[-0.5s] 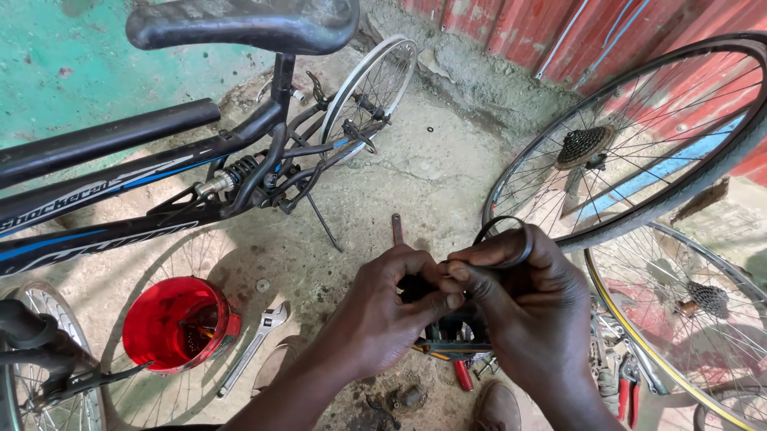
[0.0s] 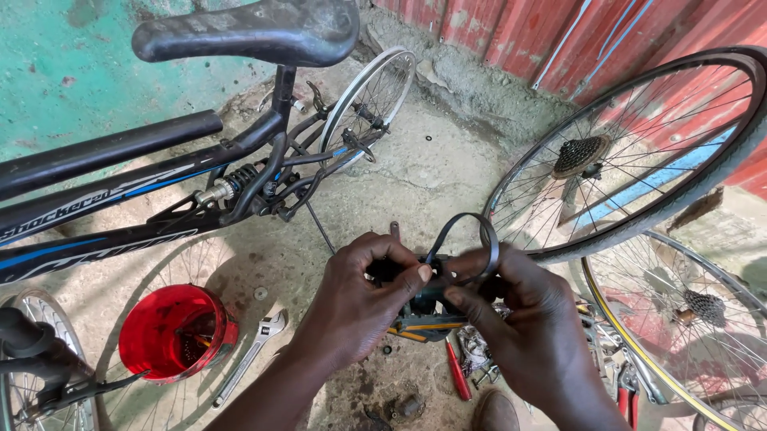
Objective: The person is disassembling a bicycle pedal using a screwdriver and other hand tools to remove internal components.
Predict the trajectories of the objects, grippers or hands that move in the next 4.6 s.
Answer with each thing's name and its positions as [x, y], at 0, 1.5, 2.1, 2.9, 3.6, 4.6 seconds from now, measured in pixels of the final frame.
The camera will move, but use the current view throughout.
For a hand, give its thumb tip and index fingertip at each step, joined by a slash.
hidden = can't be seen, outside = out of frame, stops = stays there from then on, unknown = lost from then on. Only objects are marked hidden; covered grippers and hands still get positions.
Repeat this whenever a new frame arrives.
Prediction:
black and orange bicycle pedal with strap loop: [434, 299] [435, 316] [432, 322] [438, 338] [434, 339] [428, 329]
left hand: [427, 283]/[414, 291] [435, 276]/[417, 300] [437, 273]/[421, 300] [434, 287]/[415, 313] [429, 283]/[407, 318] [427, 277]/[398, 313]
right hand: [448, 301]/[445, 277] [450, 292]/[448, 287] [442, 303]/[450, 303] [452, 315]/[444, 307] [450, 308]/[446, 302] [447, 308]/[446, 303]

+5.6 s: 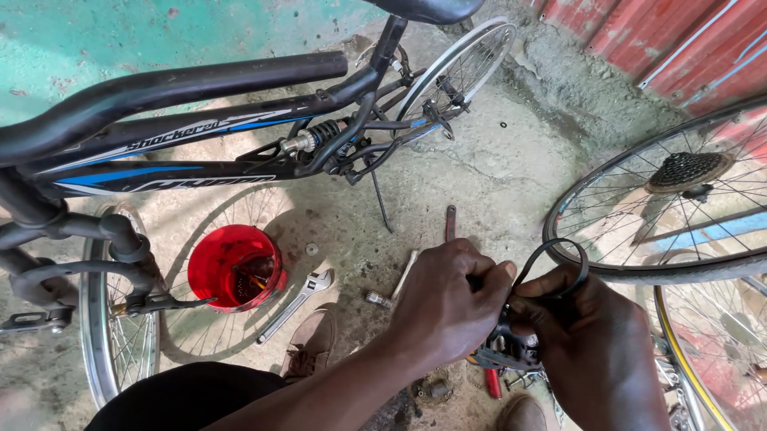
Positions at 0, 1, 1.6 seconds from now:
black and orange bicycle pedal with strap loop: [508, 335] [519, 315] [532, 314]
left hand: [508, 274]/[484, 311] [518, 315]/[512, 298] [536, 358]/[521, 294]
right hand: [529, 313]/[527, 308] [555, 301]/[562, 293] [564, 286]/[576, 278]

